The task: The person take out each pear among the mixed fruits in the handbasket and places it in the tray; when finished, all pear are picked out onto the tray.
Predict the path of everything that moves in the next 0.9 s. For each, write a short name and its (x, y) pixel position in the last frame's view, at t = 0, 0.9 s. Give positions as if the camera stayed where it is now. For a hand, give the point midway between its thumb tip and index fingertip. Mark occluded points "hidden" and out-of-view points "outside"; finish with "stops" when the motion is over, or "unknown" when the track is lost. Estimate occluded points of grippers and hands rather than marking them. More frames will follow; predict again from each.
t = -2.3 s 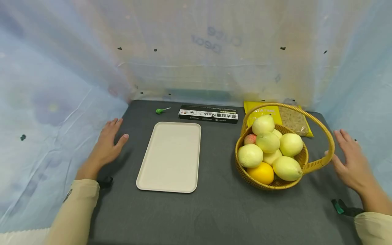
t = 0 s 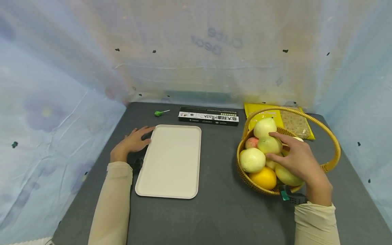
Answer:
pale green pear: (269, 146) (263, 138)

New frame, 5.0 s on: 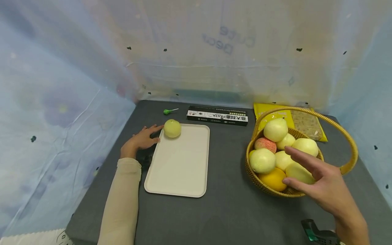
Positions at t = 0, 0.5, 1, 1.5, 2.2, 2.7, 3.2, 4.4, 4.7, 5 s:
pale green pear: (263, 161) (263, 161) (260, 157) (265, 148) (233, 118) (206, 110) (193, 120) (190, 129) stops
right hand: (284, 167) (263, 166) (257, 159) (262, 148) (230, 118) (204, 108) (190, 118) (188, 127) (197, 136) (242, 153)

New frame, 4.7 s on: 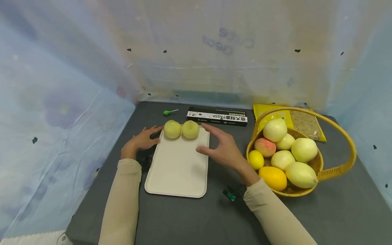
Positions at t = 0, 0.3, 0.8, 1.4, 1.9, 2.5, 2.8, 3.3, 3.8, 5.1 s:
pale green pear: (301, 175) (301, 175) (301, 175) (298, 174) (299, 164) (261, 141) (225, 138) (192, 135) (176, 139) (166, 146)
right hand: (197, 137) (242, 153) (288, 167) (295, 174) (294, 163) (257, 142) (221, 136) (188, 134) (172, 138) (167, 145)

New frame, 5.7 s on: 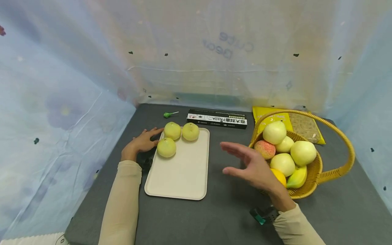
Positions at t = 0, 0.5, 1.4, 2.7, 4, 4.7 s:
pale green pear: (274, 132) (274, 132) (274, 132) (280, 143) (202, 140) (188, 149)
right hand: (221, 158) (288, 145) (276, 126) (281, 141) (198, 140) (184, 148)

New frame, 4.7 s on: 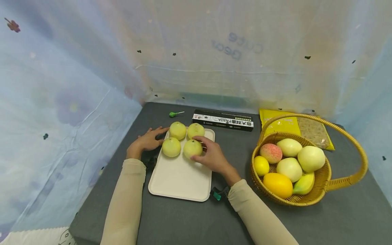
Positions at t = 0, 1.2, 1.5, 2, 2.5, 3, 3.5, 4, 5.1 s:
pale green pear: (311, 159) (311, 159) (311, 159) (311, 159) (308, 159) (291, 156) (281, 160) (277, 156) (178, 166)
right hand: (189, 149) (253, 156) (275, 156) (295, 163) (302, 159) (286, 152) (277, 157) (271, 155) (174, 165)

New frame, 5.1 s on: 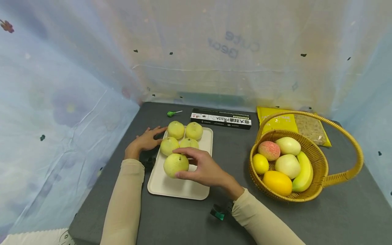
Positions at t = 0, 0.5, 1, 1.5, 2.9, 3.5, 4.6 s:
pale green pear: (176, 165) (166, 166) (166, 164) stops
pale green pear: (287, 166) (287, 166) (287, 166) (287, 166) (286, 165) (286, 164) (237, 161)
right hand: (172, 164) (160, 165) (159, 163) (182, 162) (285, 159) (285, 160) (233, 161)

